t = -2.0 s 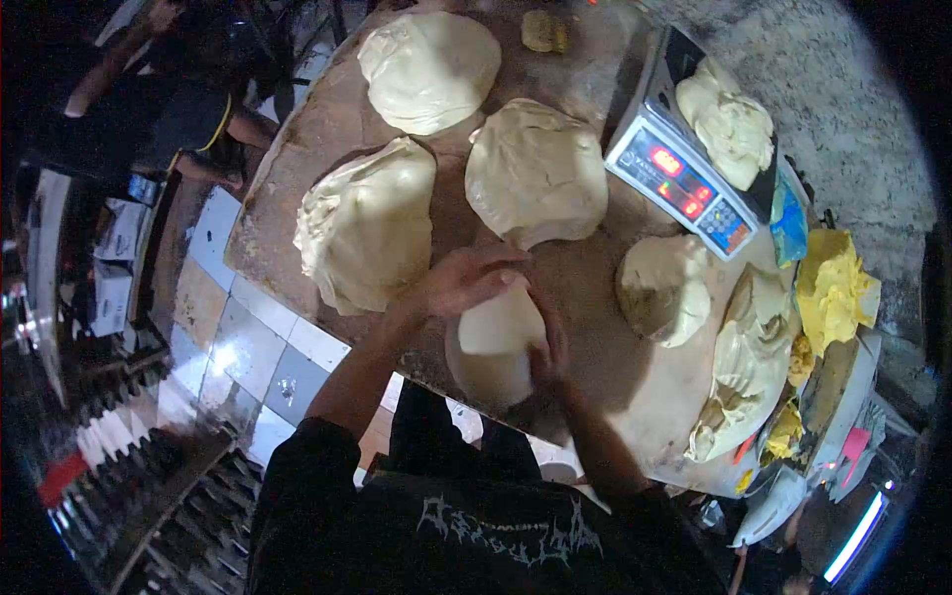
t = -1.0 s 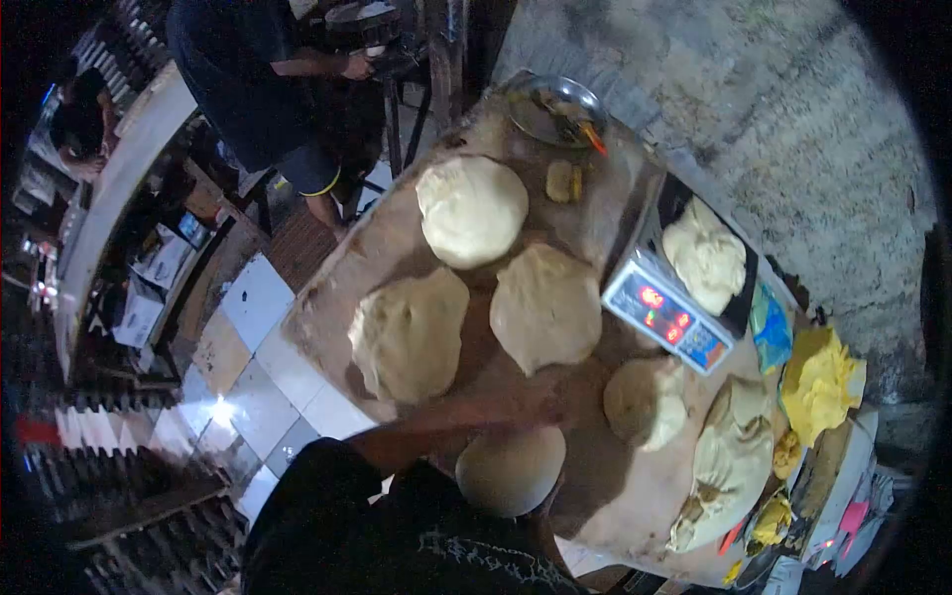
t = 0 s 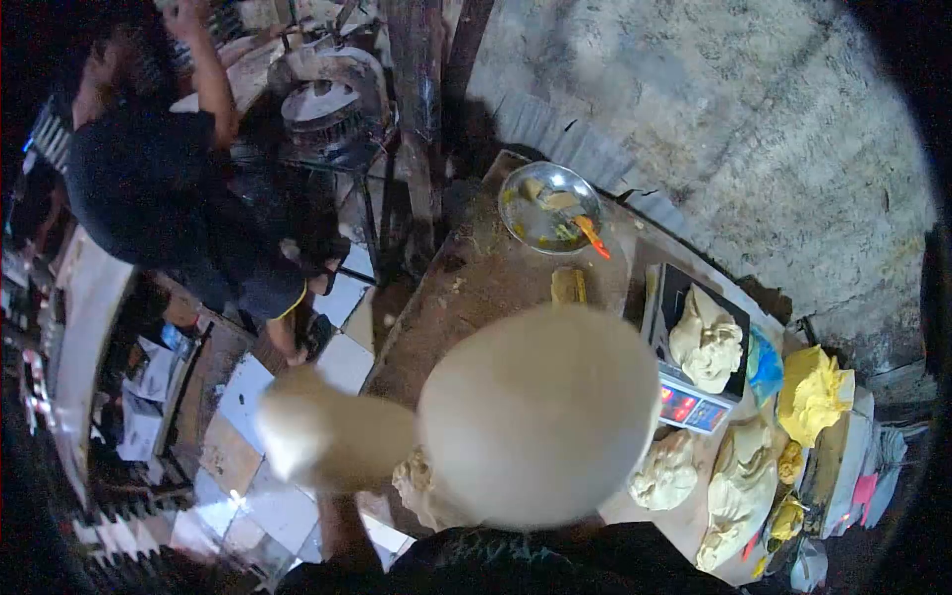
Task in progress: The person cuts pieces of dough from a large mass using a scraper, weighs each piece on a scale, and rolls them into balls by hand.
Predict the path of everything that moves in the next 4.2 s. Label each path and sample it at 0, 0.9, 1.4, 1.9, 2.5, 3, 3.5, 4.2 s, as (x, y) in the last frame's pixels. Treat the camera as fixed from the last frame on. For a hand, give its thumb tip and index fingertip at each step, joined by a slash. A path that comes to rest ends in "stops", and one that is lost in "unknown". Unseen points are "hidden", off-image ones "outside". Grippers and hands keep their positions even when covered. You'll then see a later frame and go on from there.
pale dough portion: (538, 416) (504, 315) stops
pale dough portion: (335, 434) outside (610, 579) (623, 558) (586, 585) (598, 518) (545, 557) (573, 538)
left hand: (399, 466)/(425, 465) (578, 569)/(579, 553) outside/(604, 582) (594, 526)/(634, 514) outside (608, 489)/(605, 479) outside (556, 506)/(565, 505)
right hand: (478, 320)/(478, 305) outside (631, 585)/(640, 569) (622, 576)/(639, 559) (583, 584)/(583, 564) (603, 519)/(607, 501) (543, 568)/(547, 559) (584, 554)/(604, 524)

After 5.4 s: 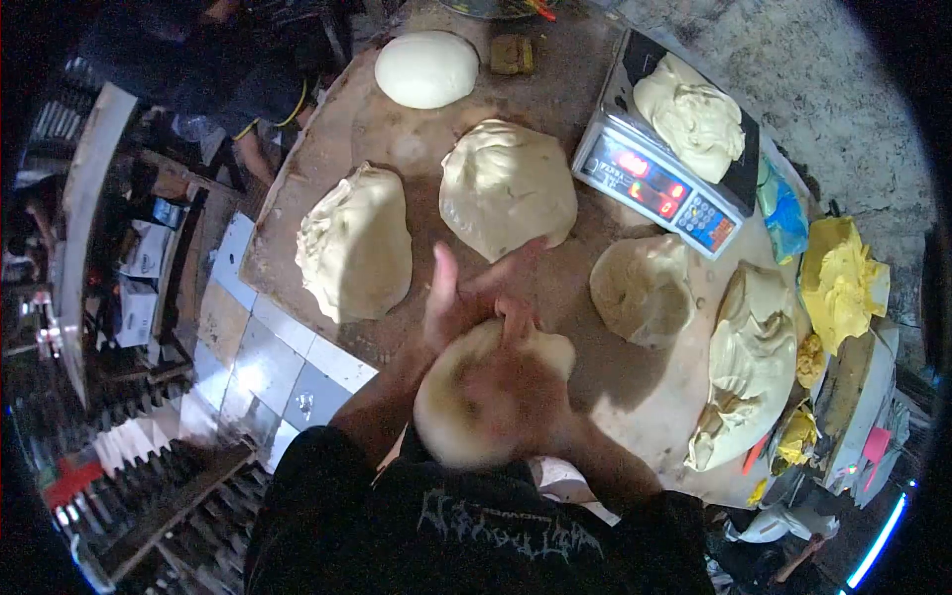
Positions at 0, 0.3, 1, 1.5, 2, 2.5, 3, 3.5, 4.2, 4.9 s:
pale dough portion: (488, 391) (515, 383) (483, 359) (510, 405) (496, 345) (476, 358) (526, 385) (491, 338) (511, 386) (367, 148)
pale dough portion: (354, 244) (354, 244) (354, 244) (354, 244) (354, 244) (354, 244) (354, 244) (354, 244) (354, 244) (359, 320)
left hand: (427, 247)/(541, 256) (324, 523)/(392, 470) (484, 255)/(523, 238) (513, 477)/(511, 452) (477, 316)/(468, 301) (429, 344)/(433, 331) (503, 351)/(505, 321) (450, 314)/(445, 290) (489, 285)/(500, 284) (359, 363)/(347, 352)
right hand: (474, 422)/(472, 388) (509, 425)/(512, 412) (473, 383)/(473, 339) (537, 385)/(509, 384) (504, 367)/(524, 311) (466, 321)/(463, 317) (561, 404)/(552, 361) (478, 285)/(470, 274) (573, 362)/(545, 358) (391, 154)/(392, 150)

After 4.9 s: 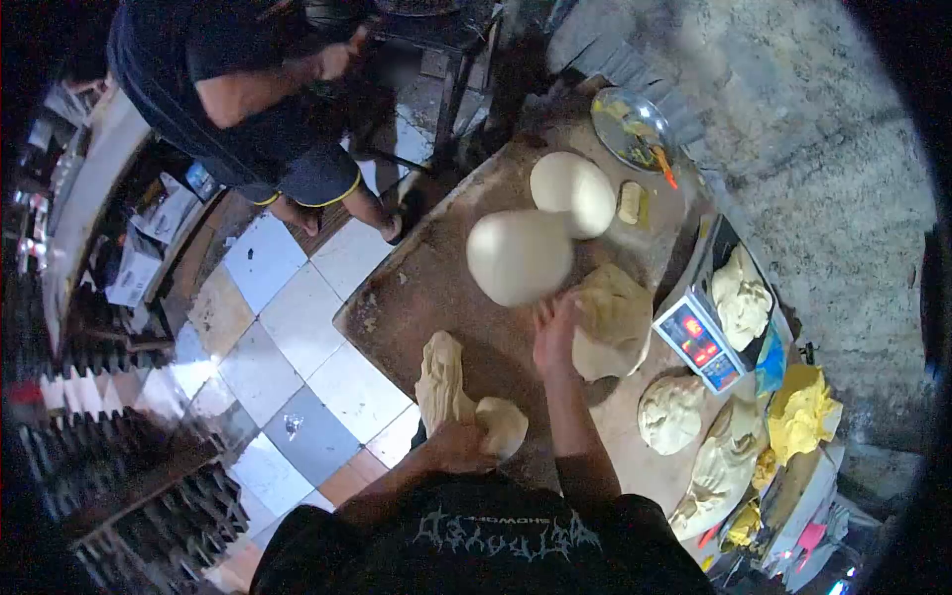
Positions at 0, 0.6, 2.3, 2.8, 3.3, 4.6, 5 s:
pale dough portion: (461, 402) (623, 522) (592, 494) (601, 454) (571, 482) (579, 484) (604, 489)
left hand: (496, 452)/(472, 437) (613, 580)/(621, 557) (571, 559)/(568, 540) (610, 430)/(598, 428) (652, 493)/(678, 497) (631, 512)/(660, 487) (617, 518)/(629, 496)
right hand: (576, 298)/(557, 281) outside/(660, 570) (602, 517)/(598, 503) (606, 473)/(640, 446) (569, 513)/(576, 499) (579, 492)/(579, 477) (621, 537)/(628, 512)

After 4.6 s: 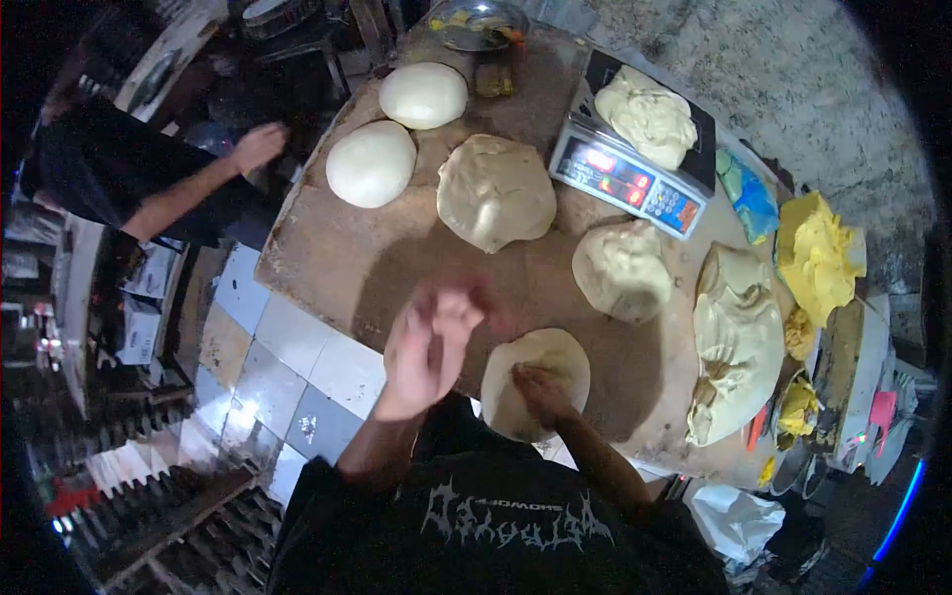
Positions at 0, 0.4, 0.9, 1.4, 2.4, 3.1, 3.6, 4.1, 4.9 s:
pale dough portion: (534, 382) (570, 393) (536, 343) (535, 376) (502, 358) (392, 299) (511, 346) (349, 253) (346, 147)
pale dough portion: (495, 192) (495, 192) (495, 192) (495, 192) (495, 192) (495, 192) (495, 192) (495, 192) (497, 313)
left hand: (397, 306)/(472, 278) (570, 408)/(579, 374) (517, 216)/(585, 234) (556, 391)/(564, 364) (466, 317)/(476, 309) (343, 262)/(360, 250) (494, 310)/(499, 299) (320, 271)/(345, 242) (448, 344)/(430, 309)
right hand: (515, 383)/(516, 366) (579, 431)/(589, 399) (486, 401)/(474, 375) (534, 407)/(541, 373) (495, 313)/(491, 319) (382, 230)/(381, 236) (554, 317)/(539, 307) (375, 182)/(372, 187) (492, 351)/(500, 330)

